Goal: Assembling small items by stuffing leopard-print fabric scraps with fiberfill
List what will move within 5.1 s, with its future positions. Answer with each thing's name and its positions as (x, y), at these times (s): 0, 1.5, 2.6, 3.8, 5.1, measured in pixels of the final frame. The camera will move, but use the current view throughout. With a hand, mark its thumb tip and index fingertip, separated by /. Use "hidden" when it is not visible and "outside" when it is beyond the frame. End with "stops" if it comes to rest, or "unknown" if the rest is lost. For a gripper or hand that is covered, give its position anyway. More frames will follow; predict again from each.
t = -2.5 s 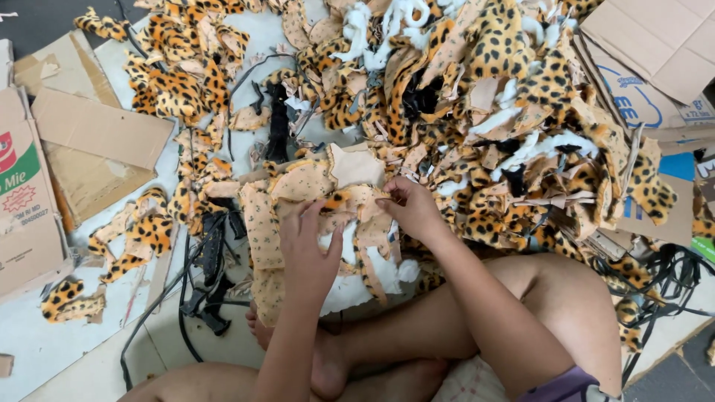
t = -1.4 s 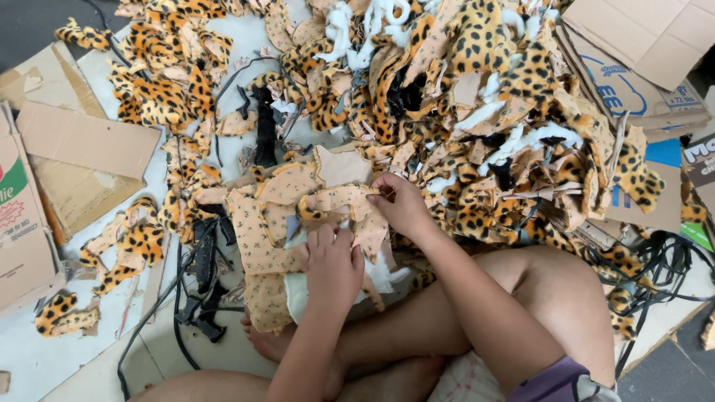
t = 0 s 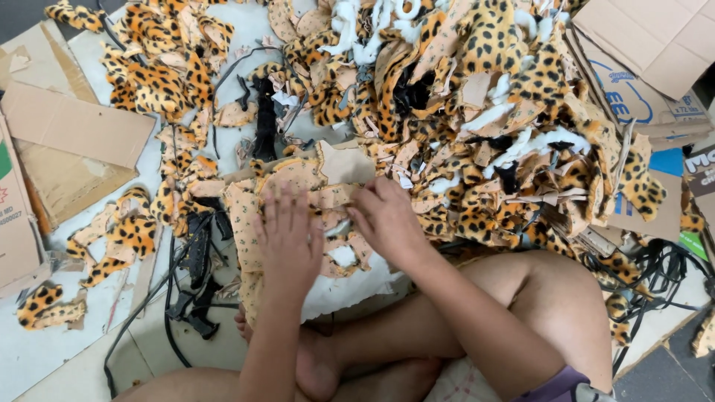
bunch of leopard-print fabric scraps: hidden hidden hidden (437, 171) (422, 160)
left hand: (317, 221)/(304, 191) (295, 212)/(277, 181) (400, 221)/(392, 182) (421, 183)/(417, 157) (407, 179)/(411, 163)
right hand: (351, 210)/(352, 203) (309, 258)/(310, 202) (421, 166)/(416, 128) (457, 181)/(454, 172) (409, 196)/(405, 181)

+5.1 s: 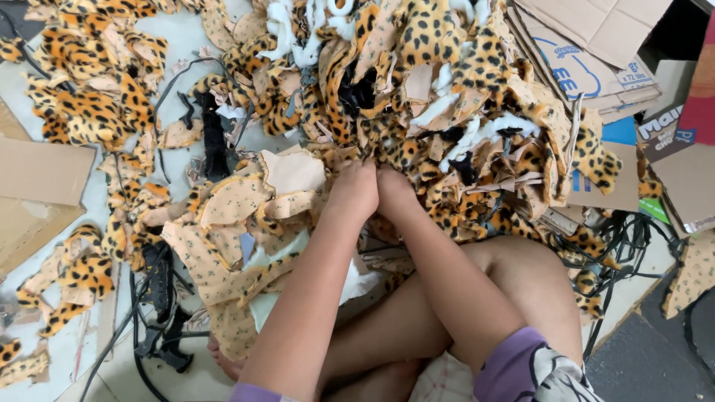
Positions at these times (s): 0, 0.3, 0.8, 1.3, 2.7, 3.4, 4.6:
bunch of leopard-print fabric scraps: (380, 159) (379, 173) (315, 210) (240, 245) (195, 294) (189, 303) hidden
rounded leopard-print fabric scrap: hidden hidden hidden hidden (204, 251) (190, 253) hidden
left hand: (365, 181)/(369, 163) (341, 187)/(342, 151) (354, 275)/(348, 221) (241, 279)/(220, 261) (191, 301)/(183, 282) (176, 292)/(207, 270) (49, 325)/(74, 289)
right hand: (373, 195)/(368, 180) (377, 182)/(383, 139) (349, 228)/(337, 169) (281, 260)/(259, 227) (216, 241)/(214, 236) (235, 286)/(189, 271) (208, 250)/(213, 224)

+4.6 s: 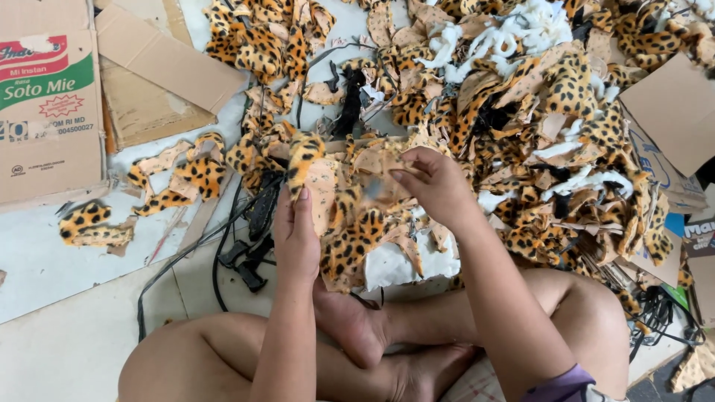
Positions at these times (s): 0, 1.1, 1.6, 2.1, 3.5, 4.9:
long pointed leopard-print fabric scrap: (353, 243) (355, 240) (453, 201) (367, 245) (400, 242) (400, 242)
wide tan-backed leopard-print fabric scrap: (313, 184) (306, 188) (309, 184) (309, 186) (293, 194) (396, 207)
left hand: (306, 177)/(286, 167) (290, 193)/(279, 169) (295, 190)/(282, 166) (295, 190)/(283, 167) (276, 183)/(267, 168) (357, 212)/(372, 211)
right hand: (393, 179)/(399, 162) (369, 229)/(378, 227) (484, 187)/(484, 187) (367, 258)/(373, 250) (410, 194)/(400, 182) (441, 201)/(449, 197)

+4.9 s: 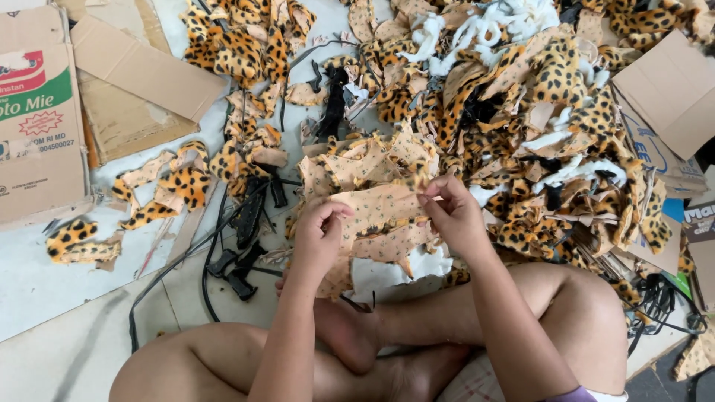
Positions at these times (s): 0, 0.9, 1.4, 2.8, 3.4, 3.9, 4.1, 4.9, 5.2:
wide tan-backed leopard-print fabric scrap: (378, 209) (331, 200) (325, 199) (323, 177) stops
left hand: (338, 216)/(352, 215) (325, 232)/(327, 216) (320, 232)/(316, 213) (341, 221)/(335, 205) (367, 220)/(346, 189) stops
right hand: (424, 201)/(432, 196) (341, 155)/(313, 151) (353, 168)/(355, 149) (406, 217)/(415, 204) (369, 225)/(376, 189) stops

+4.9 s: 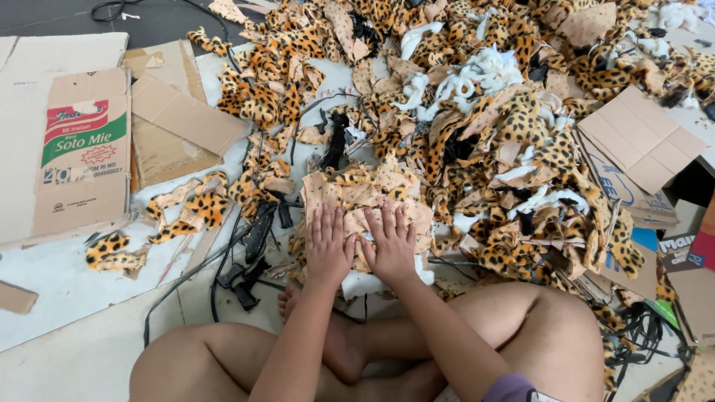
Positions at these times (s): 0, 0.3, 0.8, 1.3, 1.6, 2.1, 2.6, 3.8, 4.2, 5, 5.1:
thin twisted leopard-print fabric strip: hidden hidden hidden hidden hidden hidden (490, 187) (375, 216) (383, 221) (378, 217) (376, 217)
left hand: (356, 236)/(340, 209) (355, 236)/(340, 209) (363, 217)/(356, 186) (368, 210)/(359, 185) (412, 198)/(409, 176) (425, 201)/(406, 170) (358, 194)/(337, 185) (350, 223)/(349, 212) (343, 237)/(346, 221) (397, 248)/(388, 227) (400, 252)/(387, 231)
right hand: (360, 240)/(365, 210) (361, 238)/(366, 210) (369, 223)/(377, 201) (367, 223)/(371, 195) (451, 203)/(451, 194) (451, 215)/(442, 208) (485, 194)/(482, 182) (418, 217)/(415, 210) (435, 210)/(430, 205) (410, 222)/(401, 217) (411, 219)/(401, 213)

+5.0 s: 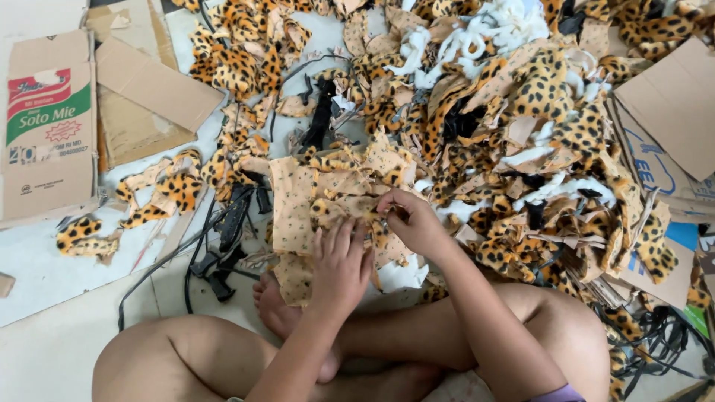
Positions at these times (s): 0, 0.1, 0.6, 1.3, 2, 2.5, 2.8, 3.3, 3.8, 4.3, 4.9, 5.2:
small folded leopard-print fabric scrap: hidden hidden hidden hidden hidden hidden hidden hidden hidden hidden (472, 121) (478, 142)
left hand: (372, 248)/(364, 223) (376, 252)/(363, 227) (375, 254)/(360, 226) (342, 219)/(326, 187) (335, 201)/(317, 172) (334, 201)/(317, 171) (342, 203)/(328, 169) (352, 208)/(342, 174) (362, 193)/(353, 163) (458, 166)/(457, 133) (457, 135)/(460, 128) (484, 201)/(476, 175)
right hand: (390, 217)/(378, 211) (391, 214)/(378, 207) (397, 201)/(389, 198) (364, 223)/(370, 196) (342, 226)/(351, 181) (339, 233)/(348, 189) (344, 227)/(357, 177) (343, 230)/(360, 182) (373, 206)/(387, 167) (457, 169)/(463, 142) (482, 147)/(489, 128) (474, 150)/(462, 159)

